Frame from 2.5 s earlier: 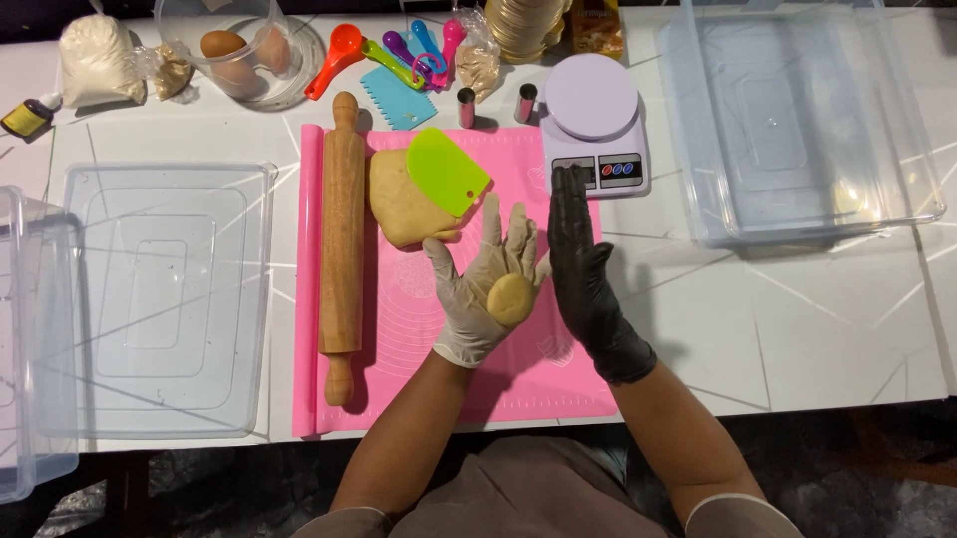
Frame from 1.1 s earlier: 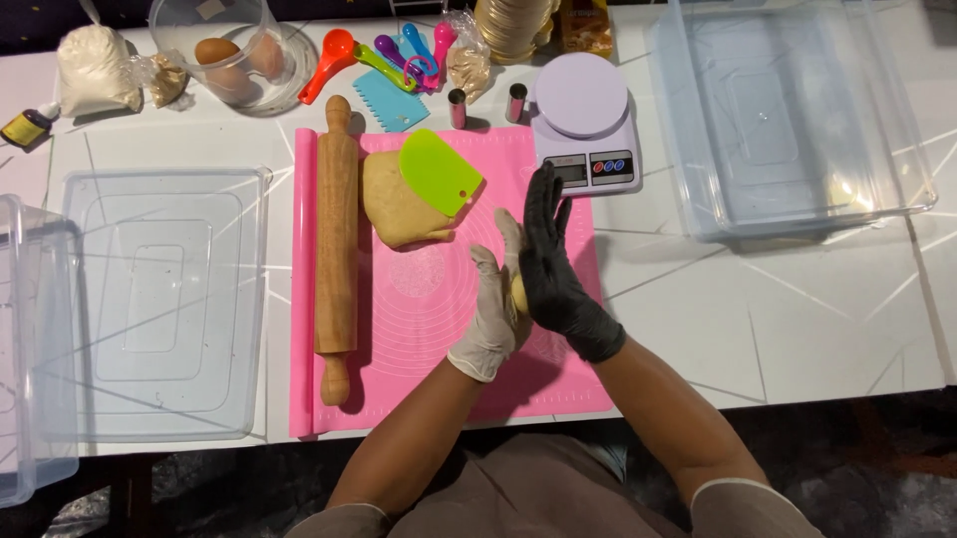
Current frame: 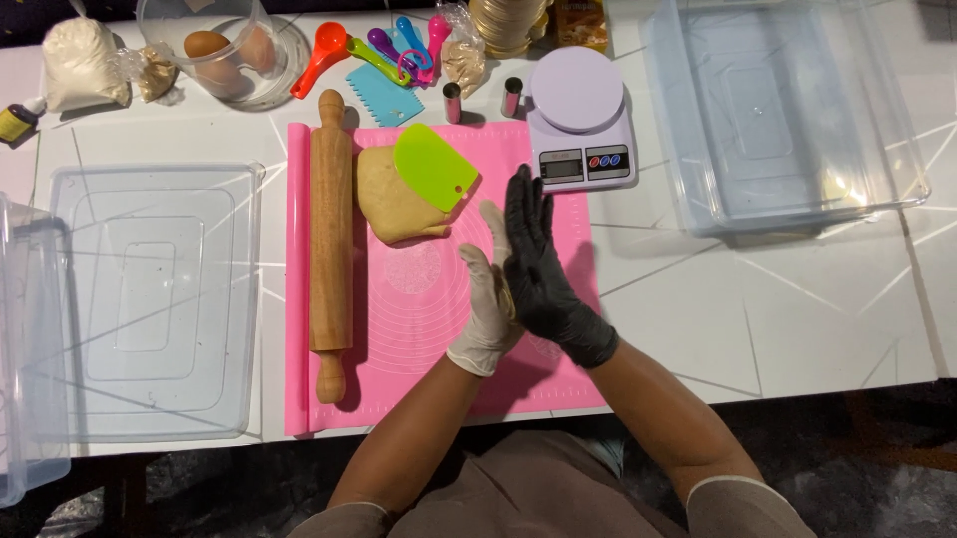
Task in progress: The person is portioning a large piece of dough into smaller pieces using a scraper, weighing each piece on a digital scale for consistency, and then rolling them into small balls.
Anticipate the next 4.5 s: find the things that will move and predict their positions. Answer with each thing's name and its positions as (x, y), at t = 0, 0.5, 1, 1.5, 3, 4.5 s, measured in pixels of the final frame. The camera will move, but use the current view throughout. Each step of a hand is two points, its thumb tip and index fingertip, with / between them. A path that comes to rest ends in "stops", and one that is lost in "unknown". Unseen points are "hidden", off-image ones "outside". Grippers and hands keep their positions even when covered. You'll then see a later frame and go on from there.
left hand: (454, 244)/(497, 191) (442, 238)/(485, 190) (455, 245)/(502, 202) (444, 225)/(491, 184) (434, 245)/(514, 196) (448, 252)/(507, 199)
right hand: (498, 288)/(498, 209) (503, 301)/(498, 216) (498, 277)/(501, 193) (491, 328)/(495, 216) (579, 328)/(565, 205) (570, 336)/(586, 217)

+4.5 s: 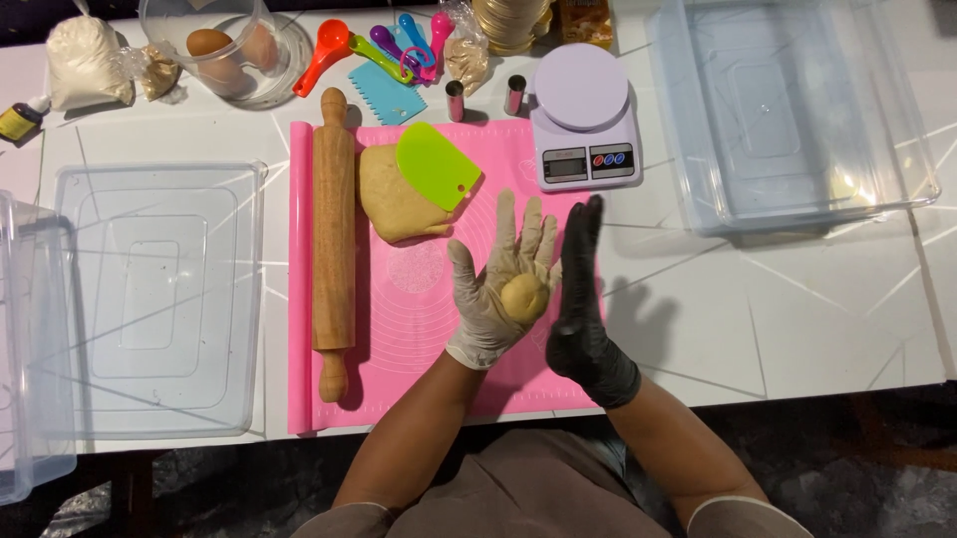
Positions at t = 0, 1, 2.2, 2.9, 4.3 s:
small yellow dough ball: (523, 297) (518, 296) (511, 311) (515, 315) hidden
left hand: (448, 251)/(508, 197) (447, 254)/(489, 207) (443, 248)/(475, 202) (451, 245)/(500, 207) (438, 256)/(502, 201)
right hand: (571, 336)/(588, 215) (503, 271)/(510, 189) (496, 293)/(516, 200) (490, 297)/(511, 198) (477, 284)/(505, 194)

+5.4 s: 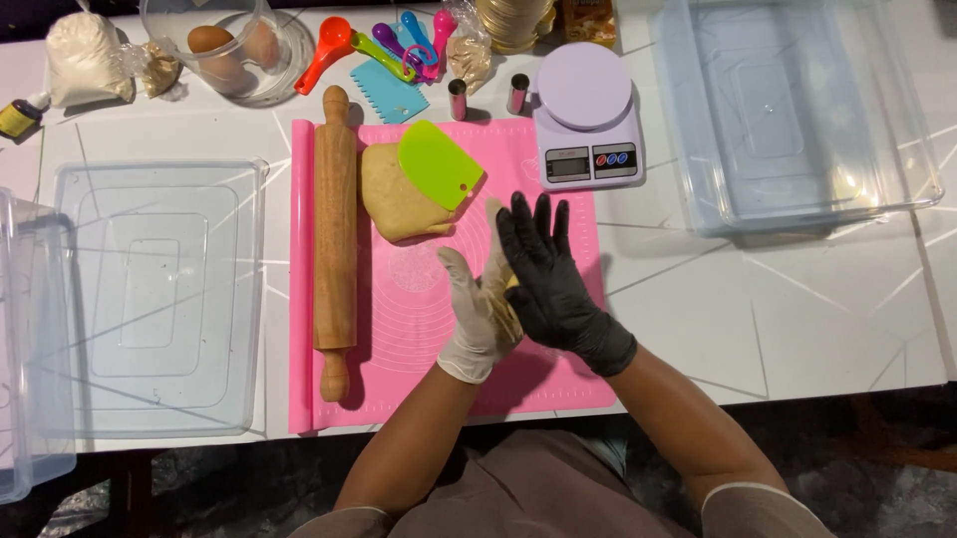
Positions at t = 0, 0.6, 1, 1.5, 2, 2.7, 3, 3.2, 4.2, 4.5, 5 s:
small yellow dough ball: (514, 284) (496, 306) (528, 293) (528, 293) (528, 293) (523, 299) (517, 308) (508, 317) (508, 315) (518, 300) (519, 310)
left hand: (439, 250)/(505, 202) (449, 232)/(485, 188) (436, 254)/(500, 197) (431, 250)/(494, 193) (450, 253)/(517, 197) (455, 253)/(525, 204) (444, 250)/(518, 199) (429, 244)/(496, 187) (431, 243)/(492, 189) (448, 247)/(505, 199) (444, 260)/(501, 203)
right hand: (499, 301)/(495, 217) (487, 352)/(486, 231) (509, 319)/(513, 207) (480, 350)/(473, 228) (500, 334)/(496, 211) (496, 347)/(490, 209) (481, 362)/(472, 226) (492, 382)/(470, 254) (486, 370)/(462, 253) (540, 323)/(502, 191) (539, 322)/(535, 225)

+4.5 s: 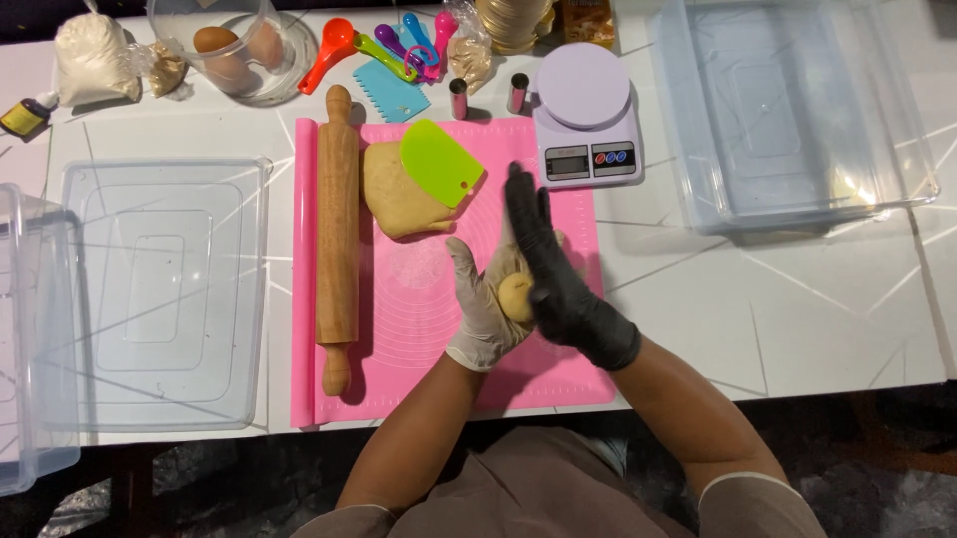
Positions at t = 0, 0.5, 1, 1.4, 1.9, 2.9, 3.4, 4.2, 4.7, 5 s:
small yellow dough ball: (517, 296) (519, 306) (514, 297) (538, 277) (515, 299) (518, 295) (523, 288) (520, 281) (505, 294) (522, 301)
left hand: (449, 244)/(505, 198) (445, 257)/(501, 201) (440, 256)/(499, 205) (448, 262)/(514, 220) (445, 249)/(516, 204) (443, 247)/(510, 192) (442, 252)/(513, 196) (465, 261)/(488, 201) (426, 257)/(501, 203) (470, 256)/(513, 202)
right hand: (539, 317)/(502, 188) (538, 316)/(534, 221) (504, 323)/(525, 225) (563, 223)/(564, 180) (480, 304)/(502, 222) (563, 253)/(543, 177) (577, 282)/(564, 188) (492, 266)/(545, 188) (585, 250)/(580, 184) (568, 304)/(573, 214)

